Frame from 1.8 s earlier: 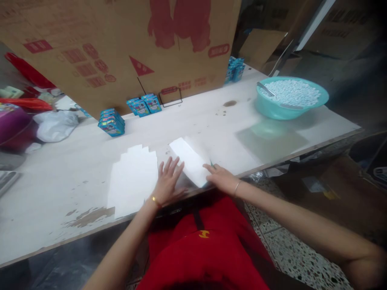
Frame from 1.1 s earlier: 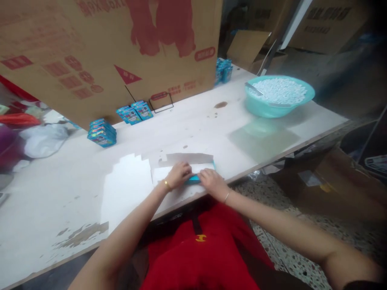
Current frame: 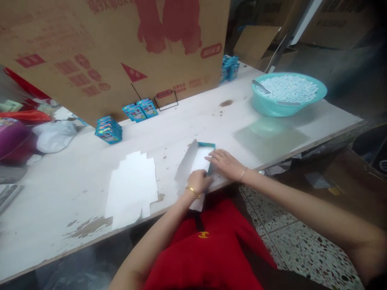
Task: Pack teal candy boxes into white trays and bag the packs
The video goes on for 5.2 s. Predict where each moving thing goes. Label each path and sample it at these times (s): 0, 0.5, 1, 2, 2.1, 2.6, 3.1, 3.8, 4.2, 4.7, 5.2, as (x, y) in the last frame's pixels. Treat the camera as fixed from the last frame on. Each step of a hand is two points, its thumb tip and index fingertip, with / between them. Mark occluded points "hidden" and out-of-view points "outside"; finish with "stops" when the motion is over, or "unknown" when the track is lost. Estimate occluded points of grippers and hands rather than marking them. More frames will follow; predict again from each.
white and teal cardboard tray: (198, 165) (197, 169) (194, 172) (192, 164) (192, 164) (194, 165) (197, 171) (196, 169) (192, 167) (179, 151) (166, 141)
left hand: (211, 178)/(207, 180) (197, 190)/(204, 184) (186, 204)/(195, 188) unknown
right hand: (216, 167)/(207, 160) (206, 193)/(206, 190) (208, 188)/(203, 189) (205, 181)/(204, 171) (204, 183)/(201, 177) (203, 187)/(201, 190) (220, 174)/(215, 177) (212, 175)/(211, 179) (208, 167)/(207, 167) (185, 154)/(189, 140) (176, 145)/(172, 130)

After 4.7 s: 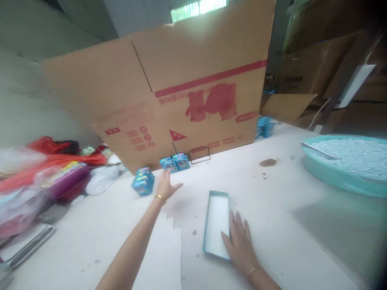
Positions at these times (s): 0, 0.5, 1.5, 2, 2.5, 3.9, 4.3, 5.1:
white and teal cardboard tray: (217, 226) (200, 201) (201, 201) (204, 205) (201, 206) (203, 205) (204, 208) (207, 202)
bunch of teal candy boxes: (176, 164) (176, 163) (186, 166) (196, 183) stops
bunch of teal candy boxes: (143, 183) (143, 183) (143, 183) (143, 183) (143, 183) (166, 206) (202, 207) (201, 207)
left hand: (182, 183)/(172, 170) (173, 168)/(166, 161) (186, 174)/(186, 156) (193, 192)/(192, 167) (184, 195)/(185, 168) (170, 223)/(151, 192) (196, 218)/(200, 188) unknown
right hand: (225, 232)/(232, 212) (211, 210)/(208, 191) (211, 210)/(207, 192) (211, 209)/(208, 192) (211, 209)/(207, 196) (209, 204)/(207, 193) stops

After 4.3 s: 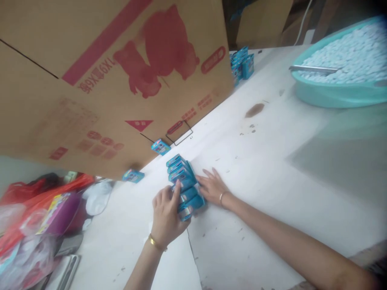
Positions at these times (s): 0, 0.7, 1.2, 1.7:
white and teal cardboard tray: (195, 197) (196, 189) (201, 199) (201, 199)
clear plastic bag: hidden hidden (328, 152) (335, 159)
right hand: (200, 187)/(194, 176) (198, 187)/(193, 177) (340, 154)/(347, 153) (342, 156)/(342, 163)

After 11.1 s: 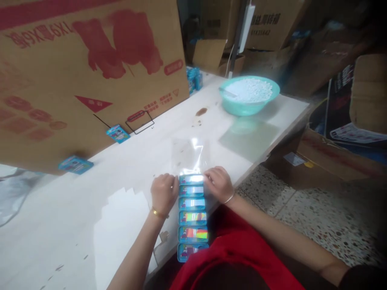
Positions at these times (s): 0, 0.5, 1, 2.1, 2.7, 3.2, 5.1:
white and teal cardboard tray: (193, 219) (193, 219) (193, 219) (173, 203) (200, 191) (198, 189) hidden
bunch of teal candy boxes: (192, 192) (192, 192) (192, 192) (156, 196) (214, 179) (211, 177) hidden
bunch of teal candy boxes: (193, 235) (193, 235) (193, 235) (188, 205) (185, 194) (185, 193) hidden
clear plastic bag: (191, 157) (191, 163) (187, 176) (180, 202) (197, 186) (195, 186) hidden
left hand: (176, 177)/(174, 187) (176, 186)/(175, 191) (170, 205)/(170, 213) (173, 218)/(173, 220) (164, 204)/(168, 201) (182, 208)/(185, 201) unknown
right hand: (205, 175)/(204, 179) (206, 185)/(207, 181) (204, 199)/(207, 204) (215, 192)/(214, 194) (218, 168)/(221, 148) (208, 190)/(192, 170) outside

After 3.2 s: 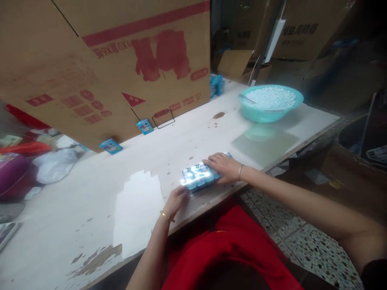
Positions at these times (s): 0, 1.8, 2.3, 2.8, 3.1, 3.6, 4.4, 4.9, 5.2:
white and teal cardboard tray: (206, 176) hidden outside outside hidden hidden hidden hidden hidden
bunch of teal candy boxes: (218, 167) outside outside outside hidden hidden hidden hidden hidden
bunch of teal candy boxes: (193, 177) hidden outside hidden hidden hidden hidden hidden hidden
clear plastic bag: (203, 174) hidden outside outside hidden hidden hidden hidden hidden
flat white tray blank: (138, 209) (138, 209) (138, 209) (138, 209) (138, 209) (146, 209) (184, 172) (201, 182) (201, 182)
right hand: (214, 181)/(202, 162) outside outside outside (156, 280)/(161, 277) (172, 238)/(177, 240) (217, 200)/(210, 186) (223, 202)/(217, 202) (223, 200)/(217, 200)

